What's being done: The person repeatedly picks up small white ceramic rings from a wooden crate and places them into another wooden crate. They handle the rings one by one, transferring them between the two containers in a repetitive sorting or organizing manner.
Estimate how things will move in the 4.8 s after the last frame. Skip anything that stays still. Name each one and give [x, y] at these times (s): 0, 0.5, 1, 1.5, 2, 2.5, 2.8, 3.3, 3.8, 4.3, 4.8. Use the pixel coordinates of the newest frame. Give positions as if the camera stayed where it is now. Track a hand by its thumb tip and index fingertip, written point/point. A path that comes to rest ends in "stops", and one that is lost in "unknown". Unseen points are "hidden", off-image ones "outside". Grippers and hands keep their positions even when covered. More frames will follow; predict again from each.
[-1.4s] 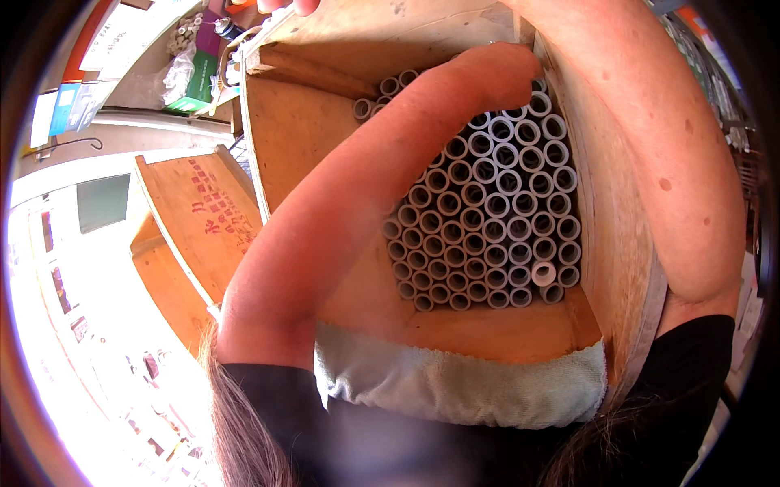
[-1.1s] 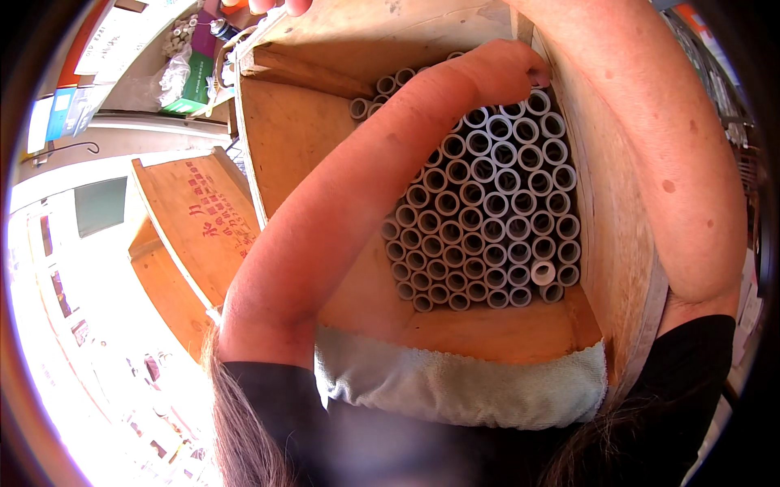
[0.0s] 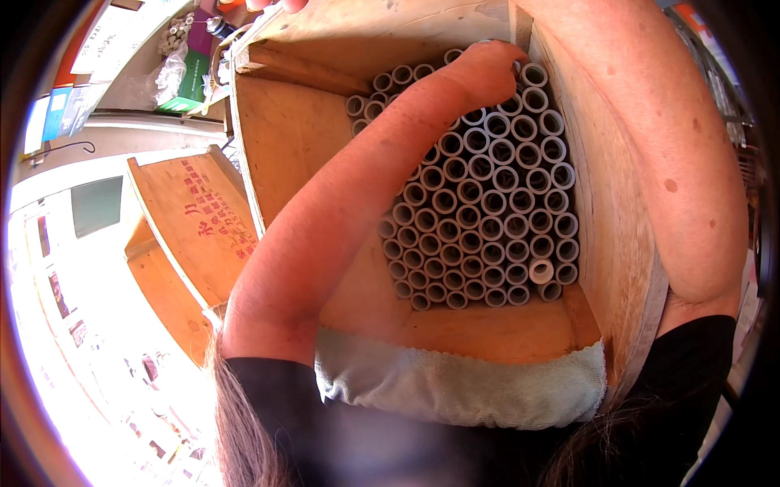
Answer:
left hand: [507, 76]/[526, 62] [455, 71]/[459, 55] [330, 197]/[338, 175] [334, 185]/[335, 170] [336, 178]/[336, 178] [351, 174]/[340, 173] [344, 204]/[330, 199] [159, 253]/[162, 250] [219, 243]/[211, 231] [218, 246]/[212, 231] [224, 242]/[213, 224]

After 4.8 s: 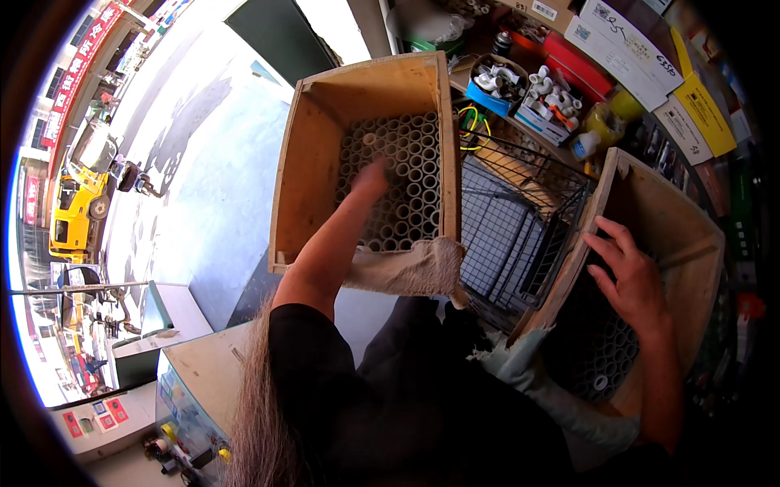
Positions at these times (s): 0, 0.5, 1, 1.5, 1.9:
short white ring: hidden [383, 156] [569, 178] [654, 245] [651, 237]
small bunch of white rings: hidden hidden [561, 216] [644, 278] [628, 270]
left hand: [382, 181]/[386, 159] [380, 163]/[376, 154] [553, 199]/[560, 180] [645, 260]/[649, 255] [631, 268]/[635, 243]
right hand: [598, 271]/[595, 238] [602, 267]/[598, 241] [668, 230]/[668, 201] [668, 256]/[666, 227] [660, 248]/[656, 228]

